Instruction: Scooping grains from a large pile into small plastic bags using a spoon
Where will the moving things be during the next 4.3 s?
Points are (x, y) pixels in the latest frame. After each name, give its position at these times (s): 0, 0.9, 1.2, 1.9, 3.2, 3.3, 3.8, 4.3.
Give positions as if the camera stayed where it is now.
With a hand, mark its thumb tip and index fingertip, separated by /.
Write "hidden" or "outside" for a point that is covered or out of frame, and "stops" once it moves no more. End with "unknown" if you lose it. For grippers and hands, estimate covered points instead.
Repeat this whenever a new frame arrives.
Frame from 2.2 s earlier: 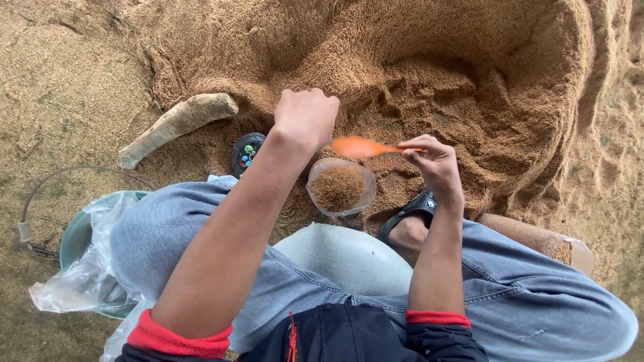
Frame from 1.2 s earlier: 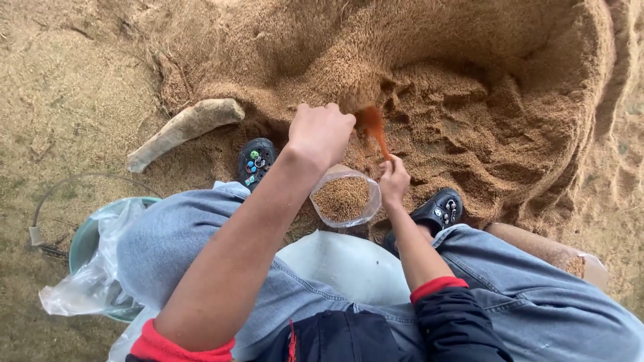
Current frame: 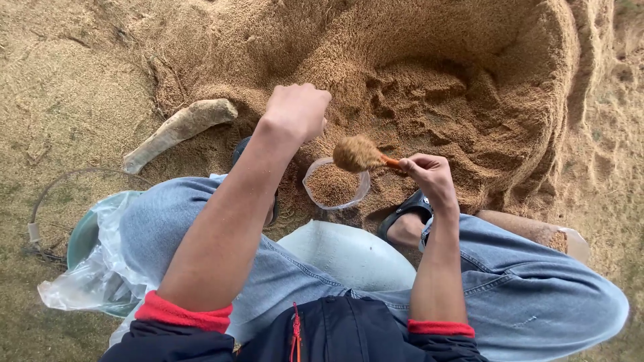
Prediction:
orange plastic spoon: (380, 159) (372, 151) (381, 146) (365, 157) (432, 155) (432, 155) (437, 154) (366, 153)
clear plastic bag of grains: (335, 184) (339, 181) (351, 190) (343, 185) (359, 189) (359, 189) (359, 189) (352, 185)
left hand: (321, 119)/(322, 109) (316, 185)/(300, 187) (325, 183)/(319, 196) (318, 194)/(311, 199) (403, 231)/(392, 226) (398, 221)/(387, 221) (404, 229)/(391, 225) (324, 191)/(313, 197)
right hand: (394, 161)/(397, 171) (353, 180)/(366, 189) (391, 179)/(382, 192) (370, 182)/(372, 191) (405, 174)/(401, 195) (404, 174)/(400, 196) (408, 172)/(405, 193) (373, 180)/(379, 190)

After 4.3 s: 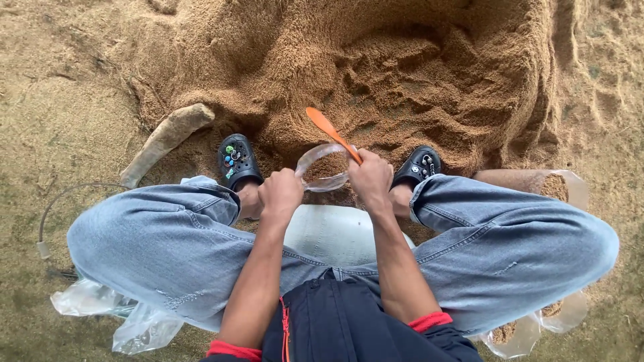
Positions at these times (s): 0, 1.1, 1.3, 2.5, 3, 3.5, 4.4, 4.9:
orange plastic spoon: (333, 133) (338, 123) (335, 121) (422, 65) (377, 78) (355, 90) (349, 136) (348, 117)
clear plastic bag of grains: (326, 167) (325, 166) (325, 169) (326, 159) (325, 158) (326, 162) (326, 169) (335, 155)
left hand: (301, 178)/(293, 186) (296, 165)/(293, 176) (293, 163)/(294, 175) (309, 155)/(296, 164) (312, 150)/(299, 163) (309, 149)/(303, 161) (305, 152)/(293, 165) (306, 148)/(303, 166)
right hand: (345, 158)/(353, 167) (350, 152)/(351, 159) (350, 155)/(350, 164) (413, 99)/(411, 94) (381, 107)/(376, 107) (373, 97)/(373, 110) (388, 131)/(388, 136) (362, 149)/(361, 159)

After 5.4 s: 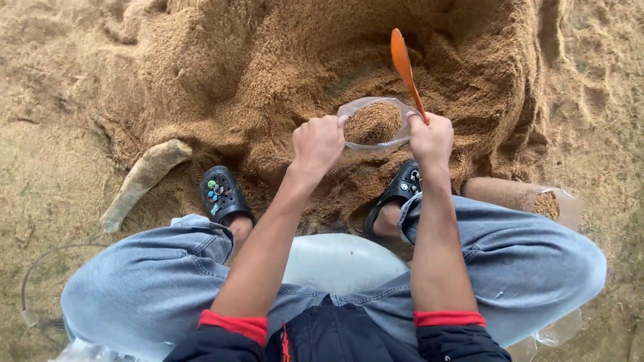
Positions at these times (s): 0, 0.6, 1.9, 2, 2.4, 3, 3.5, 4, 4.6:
orange plastic spoon: (408, 74) (443, 75) (336, 163) (338, 162) (400, 140) (417, 155) (362, 162) (359, 164) (341, 155)
left hand: (346, 124)/(337, 137) (333, 98)/(329, 114) (279, 107)/(260, 103) (284, 107)/(264, 105) (309, 124)/(300, 123) (319, 159)/(310, 149) (313, 157)/(305, 147) (313, 154)/(307, 142) (308, 141)/(301, 133)
right hand: (406, 116)/(402, 132) (451, 111)/(420, 132) (344, 178)/(343, 197) (347, 172)/(345, 193) (410, 160)/(396, 178) (395, 187)/(409, 173) (354, 195)/(361, 181) (364, 190)/(358, 187) (350, 167)/(349, 178)

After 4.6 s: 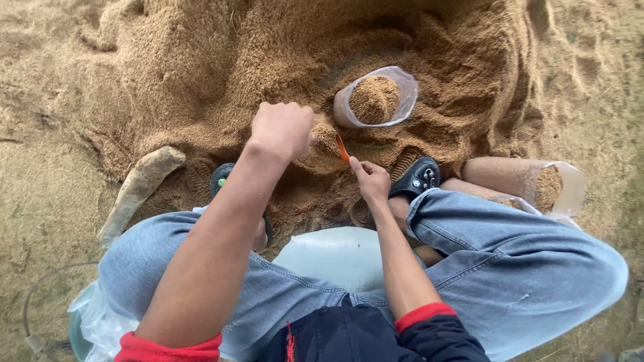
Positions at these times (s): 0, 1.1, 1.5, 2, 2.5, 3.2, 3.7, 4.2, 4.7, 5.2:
orange plastic spoon: (341, 149) (376, 148) (315, 171) (347, 133) (400, 95) (342, 148) (316, 149) (408, 106) (309, 111) (328, 133)
left hand: (308, 137)/(300, 130) (308, 139)/(300, 124) (309, 138)/(301, 125) (301, 131)/(293, 124) (304, 133)/(295, 121) (295, 140)/(286, 138) (296, 135)/(287, 135) (300, 138)/(288, 134) (296, 138)/(289, 141) (281, 144)/(277, 147)
right hand: (351, 160)/(351, 171) (374, 173)/(372, 170) (325, 187)/(320, 191) (362, 137)/(361, 160) (424, 129)/(428, 119) (354, 173)/(352, 169) (330, 157)/(328, 158) (427, 122)/(422, 127) (335, 142)/(326, 133) (330, 164)/(327, 156)

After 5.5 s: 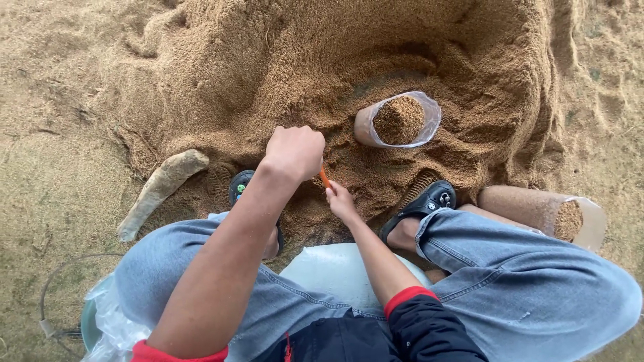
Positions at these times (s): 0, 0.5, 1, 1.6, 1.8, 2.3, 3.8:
orange plastic spoon: (324, 176) (355, 144) (431, 113) (351, 163) (342, 180) (348, 159) (326, 174)
right hand: (326, 188)/(323, 183) (372, 157)/(366, 168) (456, 148)/(453, 142) (364, 187)/(360, 184) (352, 197)/(348, 197) (359, 164)/(359, 178) (337, 196)/(332, 186)

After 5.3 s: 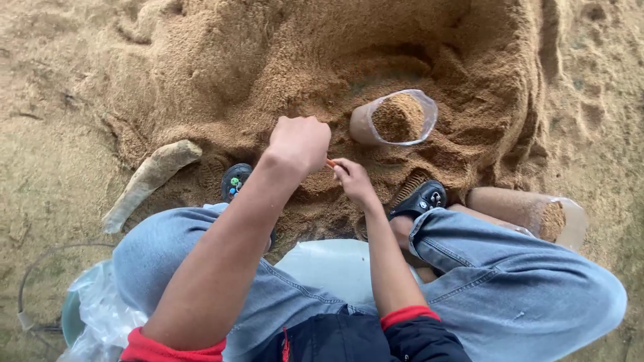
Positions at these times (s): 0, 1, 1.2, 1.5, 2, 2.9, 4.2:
orange plastic spoon: (329, 163) (378, 134) (426, 128) (454, 111) (459, 86) (383, 157) (400, 150)
clear plastic bag of grains: (393, 119) (393, 119) (393, 119) (393, 119) (393, 119) (357, 176) (362, 178)
left hand: (321, 155)/(315, 152) (307, 147)/(302, 145) (312, 148)/(303, 144) (311, 146)/(303, 145) (371, 126)/(346, 130) (331, 171)/(322, 173) (327, 178)/(324, 198)
right hand: (336, 167)/(329, 162) (395, 148)/(387, 161) (438, 147)/(428, 155) (460, 155)/(462, 148) (440, 114)/(445, 127) (390, 185)/(386, 194) (395, 182)/(391, 199)

